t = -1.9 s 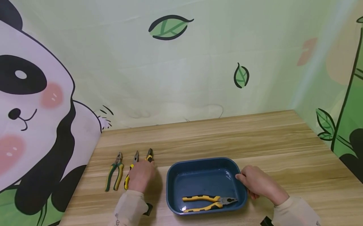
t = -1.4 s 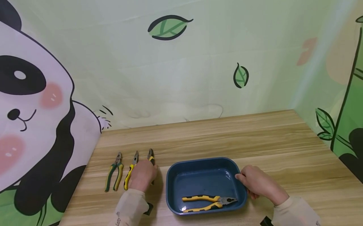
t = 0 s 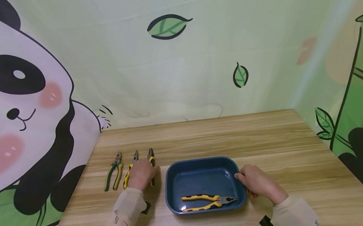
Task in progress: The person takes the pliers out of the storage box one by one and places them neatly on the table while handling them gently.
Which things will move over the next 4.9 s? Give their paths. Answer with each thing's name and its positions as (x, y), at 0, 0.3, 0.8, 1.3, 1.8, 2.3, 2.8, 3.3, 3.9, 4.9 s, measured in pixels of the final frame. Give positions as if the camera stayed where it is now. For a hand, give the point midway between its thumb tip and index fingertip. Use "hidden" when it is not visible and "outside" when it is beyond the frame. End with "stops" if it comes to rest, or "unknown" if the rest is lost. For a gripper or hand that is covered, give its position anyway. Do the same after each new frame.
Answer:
yellow and black combination pliers: (151, 162) (153, 162) (152, 163) (151, 164) (150, 165) (149, 169) stops
left hand: (154, 167) (156, 168) (155, 167) (156, 168) (153, 166) (150, 160) (150, 148) (149, 140) (147, 135) (148, 133)

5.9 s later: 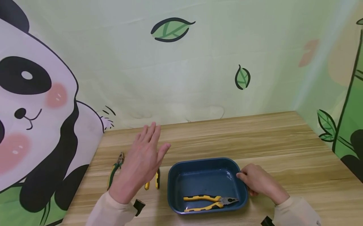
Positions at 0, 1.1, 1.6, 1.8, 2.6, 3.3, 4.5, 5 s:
left hand: (164, 134) (192, 144) (203, 147) (207, 148) (213, 152) (211, 158) (205, 170) (205, 177)

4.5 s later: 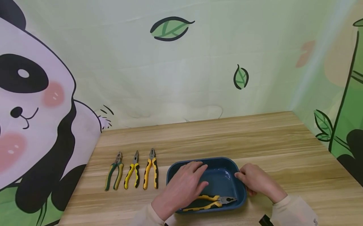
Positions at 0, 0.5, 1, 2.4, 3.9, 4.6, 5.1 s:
yellow and black combination pliers: (211, 202) (211, 202) (211, 202) (211, 202) (212, 200) (211, 198) (211, 194)
left hand: (204, 170) (203, 177) (202, 182) (199, 191) (199, 193) (199, 193) (200, 191)

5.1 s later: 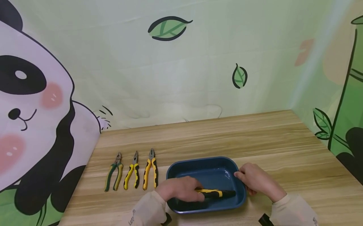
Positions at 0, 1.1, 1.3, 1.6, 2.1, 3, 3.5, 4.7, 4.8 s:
yellow and black combination pliers: (210, 194) (212, 191) (211, 191) (211, 190) (209, 183) (208, 173) (208, 166) (209, 155) (209, 155)
left hand: (200, 190) (202, 186) (202, 186) (201, 186) (200, 182) (198, 173) (200, 167) (200, 154) (200, 154)

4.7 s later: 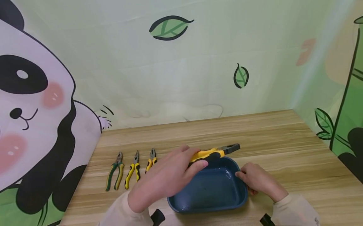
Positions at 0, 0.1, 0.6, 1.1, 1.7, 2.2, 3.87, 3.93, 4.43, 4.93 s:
yellow and black combination pliers: (210, 155) (210, 155) (211, 153) (209, 151) (199, 148) (184, 148) (155, 150) stops
left hand: (201, 154) (201, 154) (202, 154) (200, 153) (192, 151) (179, 150) (153, 152) (153, 152) (154, 155) (155, 155)

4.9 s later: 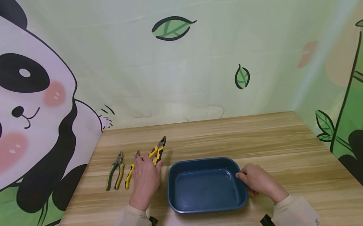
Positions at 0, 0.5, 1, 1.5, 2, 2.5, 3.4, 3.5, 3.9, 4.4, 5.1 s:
yellow and black combination pliers: (157, 153) (159, 155) (161, 158) (162, 160) (163, 161) (164, 160) (165, 161) (165, 161) (166, 161) stops
left hand: (155, 155) (158, 158) (160, 160) (160, 160) (162, 160) (166, 164) (166, 166) (166, 166) (167, 166) (169, 166) (171, 167)

